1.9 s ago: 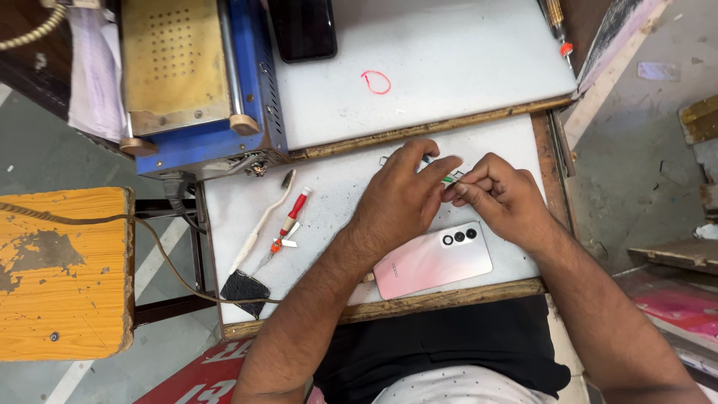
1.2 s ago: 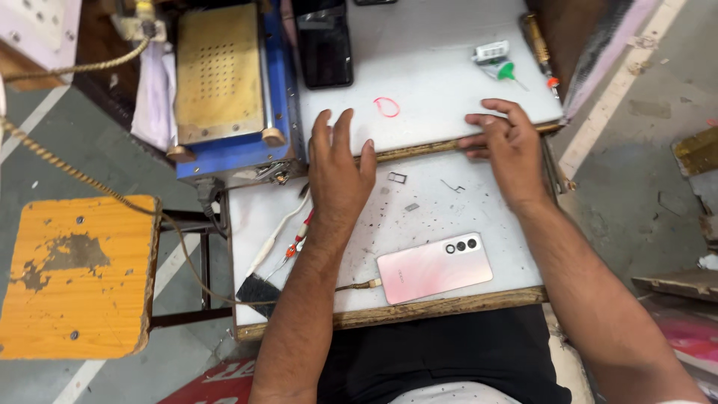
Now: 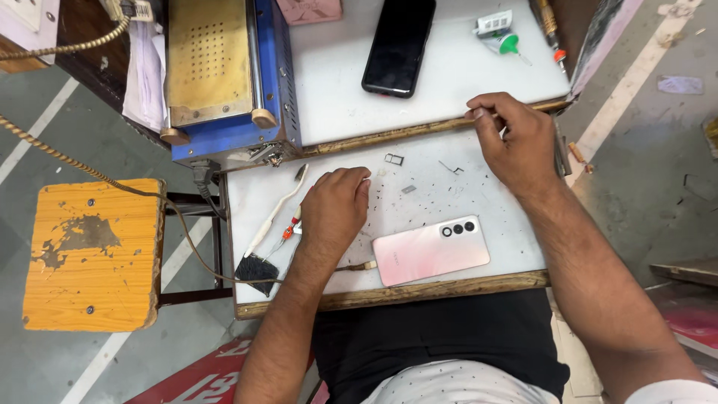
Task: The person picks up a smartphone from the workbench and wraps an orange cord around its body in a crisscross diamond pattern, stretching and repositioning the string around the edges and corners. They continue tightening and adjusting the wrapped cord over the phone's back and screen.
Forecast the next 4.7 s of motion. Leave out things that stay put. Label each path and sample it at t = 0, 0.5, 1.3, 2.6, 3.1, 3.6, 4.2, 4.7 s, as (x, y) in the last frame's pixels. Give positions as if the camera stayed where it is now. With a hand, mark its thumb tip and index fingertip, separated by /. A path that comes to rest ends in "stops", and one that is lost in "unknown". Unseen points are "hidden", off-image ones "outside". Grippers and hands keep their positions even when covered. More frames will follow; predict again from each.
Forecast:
pink smartphone: (431, 250) (431, 250) (431, 250) (433, 258) (451, 215) (441, 174) (442, 222) (447, 225)
SIM card tray: (394, 159) (395, 160) (409, 164) (399, 161) (413, 211) (425, 183) (434, 178) hidden
left hand: (369, 184)/(368, 172) (380, 168)/(380, 161) (388, 157)/(389, 146) (374, 159)/(378, 147) (389, 211)/(397, 206) (406, 191)/(410, 180) (393, 182)/(398, 176) (391, 188)/(391, 181)
right hand: (477, 112)/(473, 104) (399, 173)/(400, 153) (400, 167)/(397, 154) (425, 264)/(409, 214) (430, 238)/(429, 242) (443, 171)/(440, 147) (424, 192)/(408, 188) (424, 196)/(421, 182)

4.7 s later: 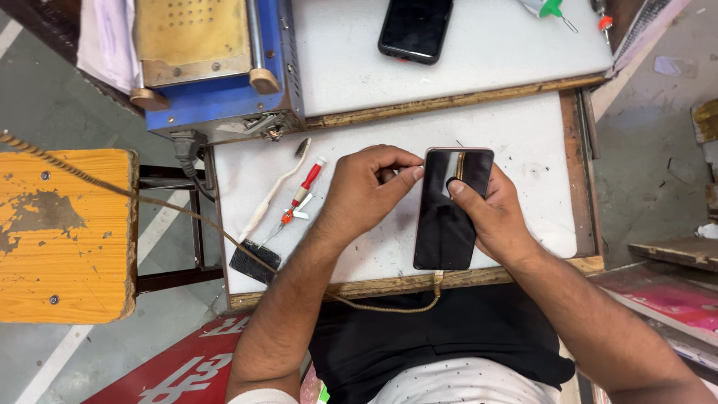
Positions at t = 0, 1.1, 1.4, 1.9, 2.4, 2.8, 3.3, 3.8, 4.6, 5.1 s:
pink smartphone: (453, 209) (458, 209) (490, 169) (490, 163) (504, 149) (513, 142) (527, 133) (503, 142) stops
braided gold charging cable: (179, 209) (179, 209) (179, 209) (179, 209) (208, 218) (207, 222) (171, 229) stops
left hand: (421, 174)/(420, 166) (435, 174)/(443, 164) (451, 218)/(454, 149) (451, 226)/(454, 127) (444, 203)/(449, 129) (441, 198)/(436, 160) (432, 174)/(420, 172) outside outside outside
right hand: (456, 184)/(449, 167) (468, 182)/(451, 164) (522, 141)/(500, 130) (528, 169)/(484, 132) (515, 167)/(488, 128) (542, 148)/(501, 123) (555, 136)/(524, 108) (533, 136)/(503, 113) (526, 138)/(492, 118) (528, 135)/(496, 117)

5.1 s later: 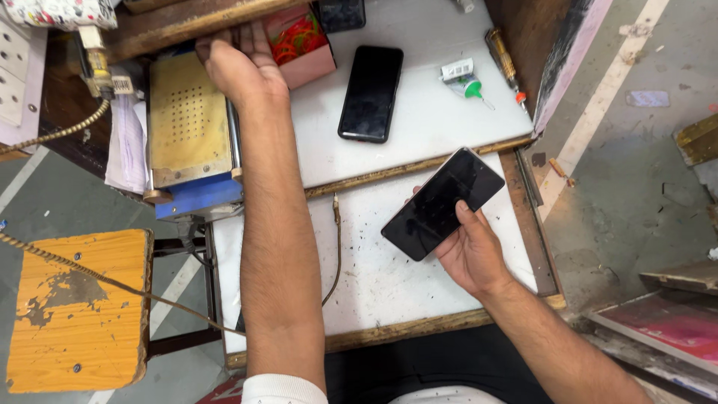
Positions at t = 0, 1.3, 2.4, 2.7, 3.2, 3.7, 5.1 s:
pink smartphone: (442, 204) (441, 206) (450, 207) (439, 214) (356, 284) (375, 287) (318, 297)
braided gold charging cable: (174, 304) (174, 304) (135, 329) (132, 311) stops
small pink box: (301, 50) (306, 53) (266, 101) stops
left hand: (231, 29)/(203, 8) (279, 44)/(285, 34) (278, 242)/(278, 233) (377, 254)/(369, 234) (328, 289)/(316, 281) (366, 307)/(351, 288) (303, 290)/(291, 260)
right hand: (460, 201)/(438, 185) (461, 203)/(440, 183) (469, 199)/(442, 189) (456, 211)/(433, 197) (401, 288)/(394, 271) (401, 293)/(392, 277) (369, 233)/(369, 225)

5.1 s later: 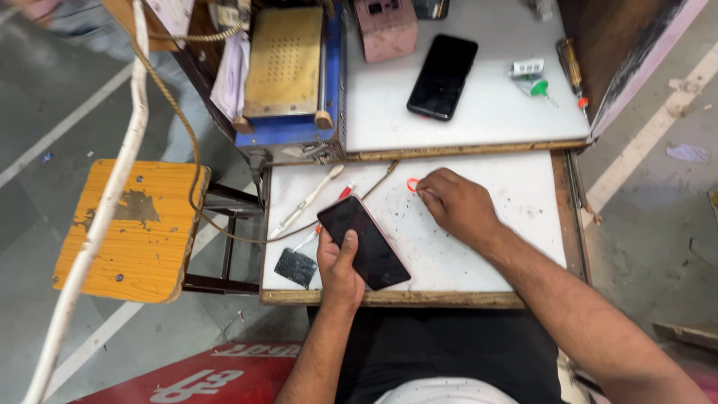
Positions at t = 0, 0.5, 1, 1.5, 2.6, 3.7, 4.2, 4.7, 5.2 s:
pink smartphone: (363, 244) (383, 238) (428, 223) (419, 204) (483, 171) (477, 174) (462, 178) (465, 173) (462, 168)
orange rubber band: (414, 185) (441, 177) (439, 174) (438, 170) (449, 147) (488, 155) (457, 177) (456, 171) (460, 171)
left hand: (354, 232)/(344, 207) (380, 220)/(377, 195) (431, 202)/(441, 179) (422, 182)/(421, 164) (383, 182)/(378, 196) (486, 218)/(448, 176) (431, 208)/(428, 201) (447, 221)/(434, 194) (443, 214)/(442, 211)
right hand: (421, 196)/(421, 189) (452, 173)/(448, 177) (448, 184)/(446, 195) (453, 190)/(450, 191) (501, 139)/(488, 137) (512, 148)/(473, 119) (467, 171)/(489, 145) (458, 169)/(459, 136) (466, 162)/(471, 130)

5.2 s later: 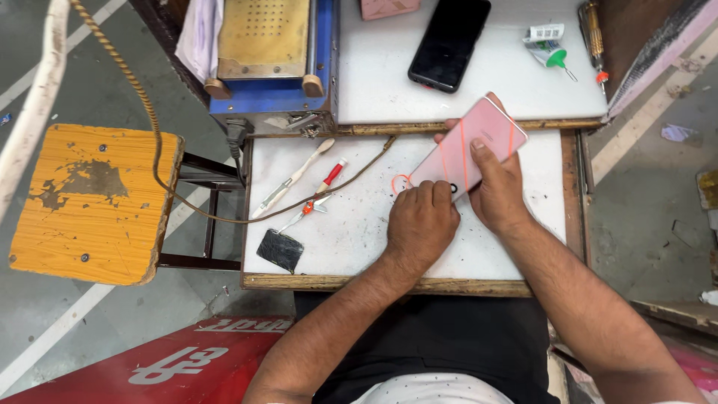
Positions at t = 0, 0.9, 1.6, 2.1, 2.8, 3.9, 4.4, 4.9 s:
pink smartphone: (467, 148) (471, 141) (458, 153) (452, 165) (446, 181) (406, 136) (412, 138) (441, 162)
orange rubber band: (463, 151) (475, 125) (457, 130) (456, 136) (443, 152) (403, 119) (410, 125) (437, 151)
left hand: (442, 198)/(442, 195) (422, 184)/(416, 173) (424, 166)/(429, 165) (425, 177)/(425, 166) (431, 177)/(429, 169) (386, 146)/(389, 129) (396, 151)/(395, 132) (412, 165)/(414, 142)
right hand: (473, 142)/(479, 105) (470, 141)/(493, 113) (461, 147)/(473, 119) (465, 150)/(457, 118) (452, 158)/(442, 126) (440, 187)/(432, 164) (451, 168)/(450, 133) (457, 160)/(454, 134)

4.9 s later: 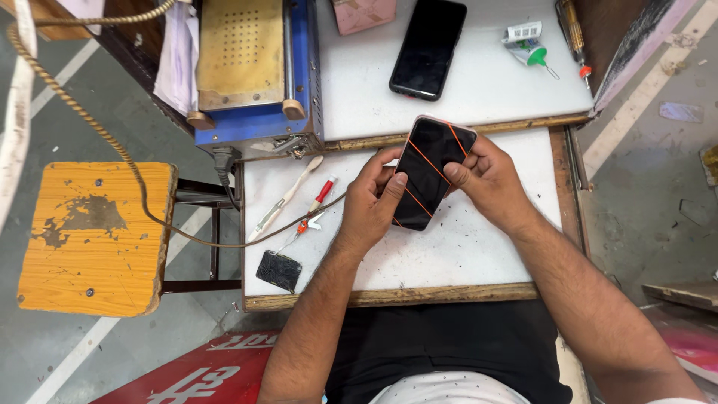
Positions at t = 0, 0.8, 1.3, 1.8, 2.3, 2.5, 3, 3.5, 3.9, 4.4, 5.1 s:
pink smartphone: (432, 172) (426, 163) (332, 206) (324, 221) (413, 226) (410, 233) (414, 266) (390, 214) (330, 186) (310, 173) (401, 198)
orange rubber band: (427, 160) (414, 157) (335, 200) (323, 221) (413, 216) (410, 224) (420, 264) (395, 211) (335, 181) (308, 173) (405, 202)
orange rubber band: hidden (393, 201) (393, 201) (390, 205) (408, 207) (416, 208) (439, 210) (416, 185) (401, 179) (383, 182) (409, 176)
left hand: (403, 177)/(404, 154) (393, 169)/(363, 127) (310, 202)/(305, 186) (328, 229)/(321, 211) (406, 213)/(417, 197) (402, 222)/(420, 202) (419, 262)/(434, 242) (390, 205)/(385, 186) (325, 176)/(309, 165) (307, 173)/(289, 174) (389, 204)/(382, 151)
right hand: (447, 169)/(443, 142) (457, 166)/(457, 146) (433, 181)/(424, 170) (398, 215)/(401, 204) (434, 185)/(423, 195) (432, 193)/(424, 203) (467, 195)/(443, 208) (437, 201)/(428, 203) (453, 193)/(454, 205) (432, 220)/(434, 224) (404, 241)/(408, 198)

